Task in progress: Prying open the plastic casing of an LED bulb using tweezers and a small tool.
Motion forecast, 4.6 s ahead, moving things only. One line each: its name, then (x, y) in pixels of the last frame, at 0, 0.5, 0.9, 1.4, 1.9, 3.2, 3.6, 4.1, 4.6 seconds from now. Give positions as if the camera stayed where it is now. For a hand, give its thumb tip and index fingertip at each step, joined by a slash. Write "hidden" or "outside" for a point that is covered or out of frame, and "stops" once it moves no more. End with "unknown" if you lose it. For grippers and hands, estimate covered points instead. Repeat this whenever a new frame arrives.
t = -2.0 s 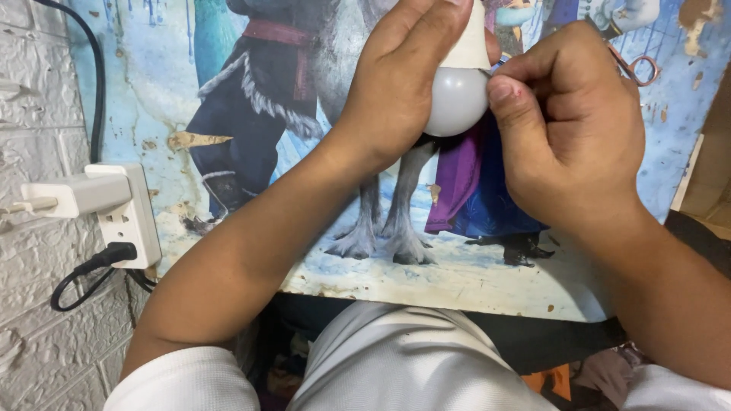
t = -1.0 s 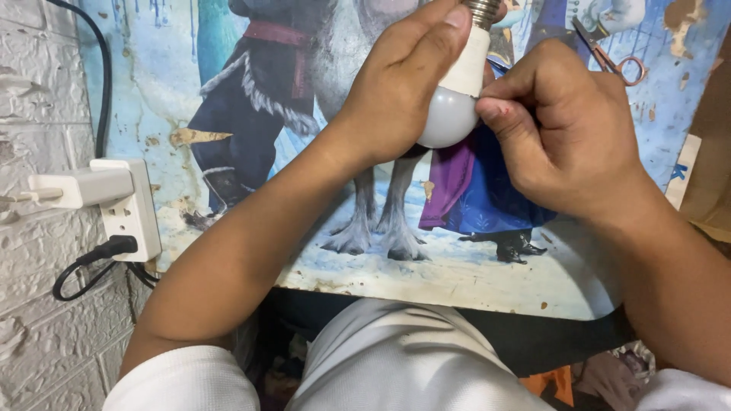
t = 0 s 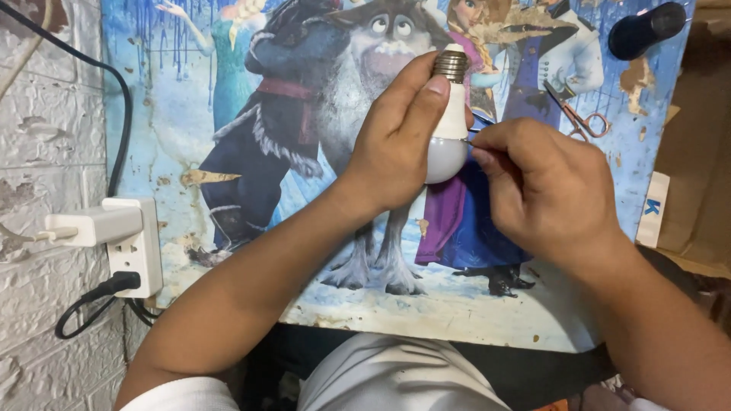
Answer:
white LED bulb body with screw base: (452, 106) (462, 111) (465, 121) (462, 124) (457, 116) (431, 91) (451, 82) (407, 52) (405, 45)
frosted plastic bulb dome: (444, 159) (457, 163) (456, 169) (458, 170) (451, 164) (436, 148) (434, 126) (397, 77) (394, 75)
flat metal tweezers: (471, 143) (479, 147) (476, 153) (488, 155) (499, 157) (474, 141) (491, 138) (480, 109) (476, 102)
left hand: (443, 78)/(465, 94) (454, 92)/(469, 62) (461, 99)/(478, 78) (459, 111)/(471, 72) (448, 93)/(472, 76) (474, 119)/(450, 58) (485, 137)/(459, 58) (435, 78)/(417, 43) (429, 70)/(410, 27)
right hand: (486, 151)/(480, 145) (494, 156)/(494, 160) (489, 164)/(488, 162) (491, 161)/(490, 161) (478, 169)/(489, 141) (480, 152)/(478, 145) (507, 167)/(502, 124) (530, 176)/(535, 141) (614, 100)/(627, 87)

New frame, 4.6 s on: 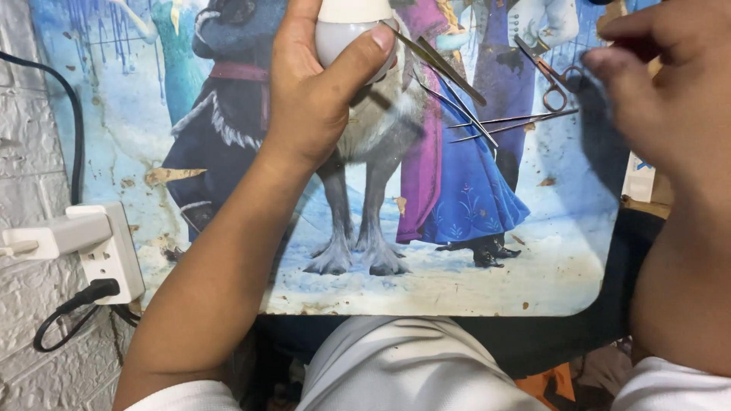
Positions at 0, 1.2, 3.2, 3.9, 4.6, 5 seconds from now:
white LED bulb body with screw base: (355, 9) (453, 84) stops
frosted plastic bulb dome: (348, 45) (423, 130) stops
flat metal tweezers: (440, 66) (484, 195) (466, 185) (466, 186) (464, 184) (466, 192)
left hand: (384, 35)/outside (437, 136)/(437, 63) (438, 109)/(450, 49) stops
right hand: (592, 50)/(605, 35) (480, 40)/(453, 43) unknown

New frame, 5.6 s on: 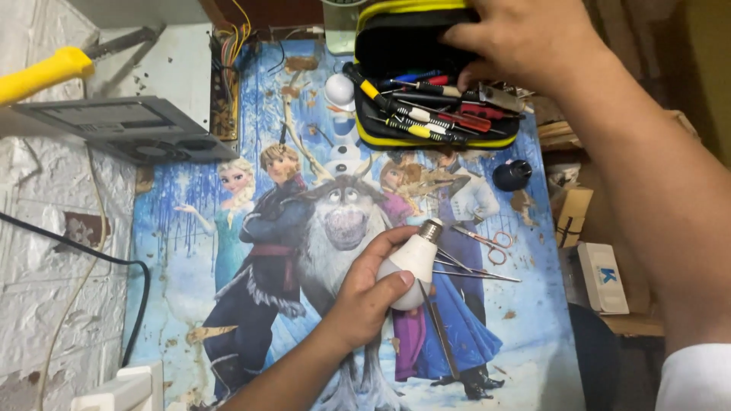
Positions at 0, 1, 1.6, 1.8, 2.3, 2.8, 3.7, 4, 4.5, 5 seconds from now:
white LED bulb body with screw base: (417, 253) (421, 252) (423, 252) (422, 252) (423, 250) (414, 241) (393, 236) (393, 239) (397, 249) (398, 249)
flat metal tweezers: (441, 333) (446, 335) (448, 333) (447, 333) (448, 330) (452, 313) (440, 251) (454, 250) (458, 250) (459, 256)
small dark pry tool: hidden hidden hidden hidden hidden (463, 117) (452, 256) (457, 271) (439, 269) (435, 273)
black and yellow zip tool case: (436, 86) (437, 87) (436, 87) (434, 87) (434, 90) (444, 151) stops
left hand: (412, 273)/(418, 233) (417, 274)/(422, 234) (415, 272)/(423, 232) (416, 272)/(422, 233) (416, 272)/(423, 232) (412, 267)/(412, 220) (424, 274)/(399, 218) (428, 280)/(396, 221) (433, 286)/(405, 222) (433, 287)/(411, 224)
right hand: (462, 78)/(448, 33) (473, 15)/(465, 31) (439, 69)/(461, 75) (438, 75)/(447, 75) (442, 79)/(440, 77) (469, 152)/(458, 101) (453, 260)/(464, 239) (473, 280)/(470, 258) (455, 281)/(446, 281) (448, 278)/(435, 288)

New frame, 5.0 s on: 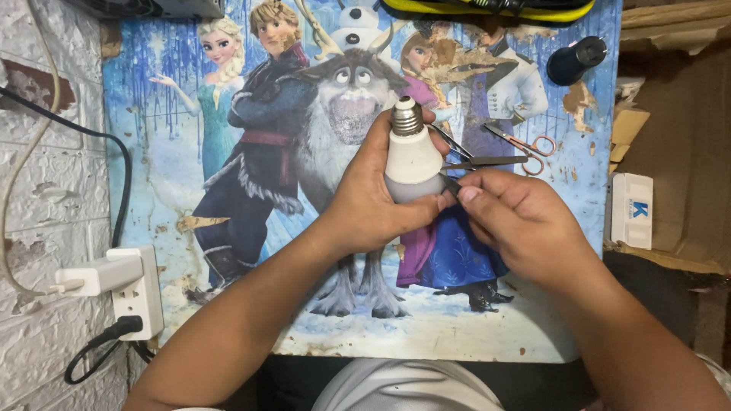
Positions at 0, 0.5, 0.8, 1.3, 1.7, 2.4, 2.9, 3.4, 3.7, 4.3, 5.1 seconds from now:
white LED bulb body with screw base: (412, 150) (419, 150) (417, 150) (409, 129) (411, 129) (413, 138) (418, 141) (417, 140) (417, 141) (422, 141) (415, 134)
frosted plastic bulb dome: (415, 190) (421, 188) (420, 190) (409, 173) (410, 171) (409, 176) (412, 178) (412, 181) (413, 184) (417, 183) (413, 174)
small dark pry tool: (453, 185) (455, 179) (453, 180) (465, 156) (455, 150) (450, 168) (450, 172) (449, 172) (450, 175) (459, 174) (448, 172)
left hand: (450, 199)/(432, 118) (446, 204)/(434, 124) (448, 205)/(432, 127) (436, 182)/(412, 99) (437, 184)/(417, 105) (435, 190)/(423, 114) (437, 193)/(427, 116) (437, 198)/(422, 106) (435, 199)/(422, 103) (439, 191)/(418, 101) (439, 189)/(422, 106)
right hand: (468, 192)/(450, 202) (466, 188)/(455, 206) (465, 188)/(452, 202) (483, 184)/(479, 182) (463, 175)/(469, 175) (458, 173)/(470, 183) (463, 180)/(467, 190) (462, 184)/(462, 195) (462, 186)/(459, 198) (474, 182)/(479, 194) (461, 171)/(457, 166)

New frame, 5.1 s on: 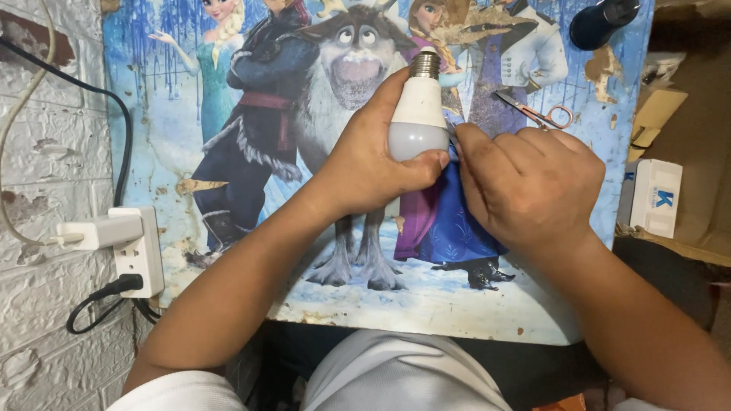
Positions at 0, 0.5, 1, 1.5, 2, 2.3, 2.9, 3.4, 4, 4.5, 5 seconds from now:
white LED bulb body with screw base: (420, 98) (425, 102) (426, 100) (427, 105) (463, 147) (507, 122) (527, 124) (532, 125) (524, 120) (522, 129) (526, 139)
frosted plastic bulb dome: (417, 142) (421, 146) (422, 148) (418, 154) (438, 192) (436, 172) (436, 166) (429, 165) (382, 107) (378, 135) (395, 180)
small dark pry tool: (453, 139) (453, 135) (456, 134) (507, 126) (510, 136) (575, 69) hidden hidden hidden (572, 66) (559, 74)
left hand: (442, 158)/(430, 68) (444, 162)/(433, 66) (448, 166)/(433, 57) (447, 170)/(435, 59) (457, 211)/(460, 92) (458, 203)/(452, 86) (466, 192)/(441, 132) (464, 192)/(434, 128) (360, 134)/(385, 72) (398, 161)/(376, 86) (415, 156)/(398, 81)
right hand: (467, 139)/(463, 134) (471, 145)/(461, 142) (466, 145)/(464, 154) (514, 128)/(506, 134) (467, 142)/(486, 84) (545, 78)/(545, 70) (561, 71)/(533, 78) (570, 71)/(544, 74) (563, 73)/(543, 75) (553, 78)/(530, 77) (544, 84)/(517, 92)

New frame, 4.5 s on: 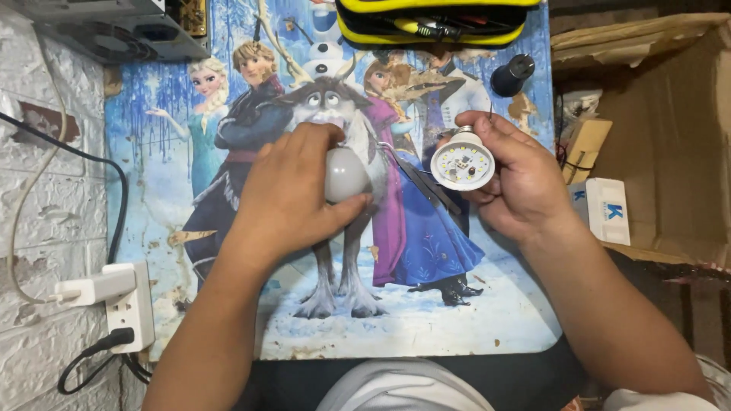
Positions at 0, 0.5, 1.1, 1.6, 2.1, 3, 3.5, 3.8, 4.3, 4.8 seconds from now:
white LED bulb body with screw base: (464, 161) (468, 169) (428, 221) (412, 200) (407, 200) stops
frosted plastic bulb dome: (344, 176) (356, 208) (356, 208) (356, 208) (356, 208) hidden hidden hidden hidden hidden
small dark pry tool: (491, 111) (482, 117) (471, 161) (461, 200) (461, 193) (461, 216) stops
left hand: (365, 196)/(340, 137) (373, 189)/(354, 133) (429, 244)/(424, 184) (422, 229)/(400, 170) (423, 236)/(403, 166) (409, 231)/(418, 191) (412, 231)/(418, 190) stops
right hand: (479, 120)/(462, 121) (473, 125)/(454, 133) (429, 178)/(418, 184) (443, 214)/(450, 174) (443, 207)/(439, 176) (435, 226)/(440, 208) (435, 224)/(438, 206) (436, 222)/(439, 205) (435, 225)/(436, 201) (433, 224)/(433, 208)

